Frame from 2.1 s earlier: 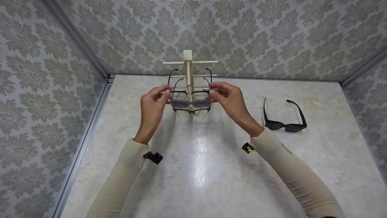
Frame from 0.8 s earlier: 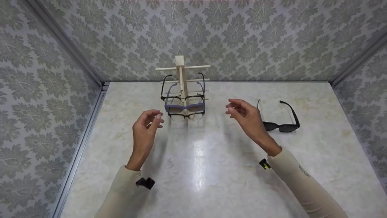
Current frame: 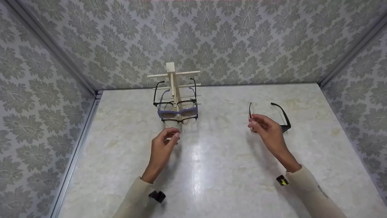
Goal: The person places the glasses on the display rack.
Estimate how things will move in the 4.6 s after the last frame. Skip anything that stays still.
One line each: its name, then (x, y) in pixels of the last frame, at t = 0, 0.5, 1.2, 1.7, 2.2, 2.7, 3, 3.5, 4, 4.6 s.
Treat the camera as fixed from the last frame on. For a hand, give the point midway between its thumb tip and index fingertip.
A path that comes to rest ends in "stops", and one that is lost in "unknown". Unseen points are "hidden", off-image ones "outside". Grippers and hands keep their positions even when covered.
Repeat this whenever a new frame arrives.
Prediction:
left hand: (176, 131) (188, 131) (206, 131) (222, 129) (231, 126) (240, 126) (244, 123) (246, 121) (246, 119) (248, 116)
right hand: (248, 118) (261, 121) (285, 123) (291, 124) (286, 124) (285, 123) stops

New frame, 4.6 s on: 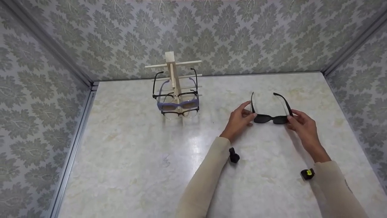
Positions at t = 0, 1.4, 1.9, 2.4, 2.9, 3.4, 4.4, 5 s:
black sunglasses: (272, 118) (252, 120) (243, 120) (238, 120) (235, 120) (235, 120) (239, 113) (239, 108)
left hand: (251, 107) (231, 111) (222, 111) (217, 112) (214, 112) (213, 111) (215, 103) (214, 97)
right hand: (286, 112) (265, 114) (256, 114) (251, 114) (250, 113) (251, 113) (258, 105) (260, 100)

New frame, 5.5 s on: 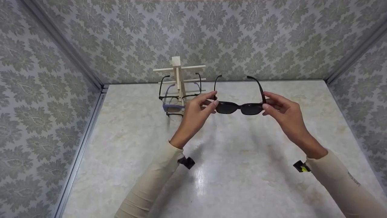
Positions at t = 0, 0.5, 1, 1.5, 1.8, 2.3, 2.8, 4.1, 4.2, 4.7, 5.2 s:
black sunglasses: (239, 107) (238, 103) (237, 96) (230, 88) (222, 85) (207, 81) (192, 77) (179, 84) stops
left hand: (214, 96) (212, 91) (210, 85) (200, 77) (193, 74) (176, 71) (161, 67) (150, 75) stops
right hand: (260, 99) (259, 94) (259, 87) (253, 78) (246, 74) (231, 70) (215, 65) (198, 73) stops

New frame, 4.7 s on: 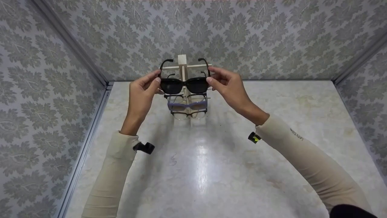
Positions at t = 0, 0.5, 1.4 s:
left hand: (156, 73) (155, 71) (156, 102)
right hand: (205, 73) (206, 73) (246, 97)

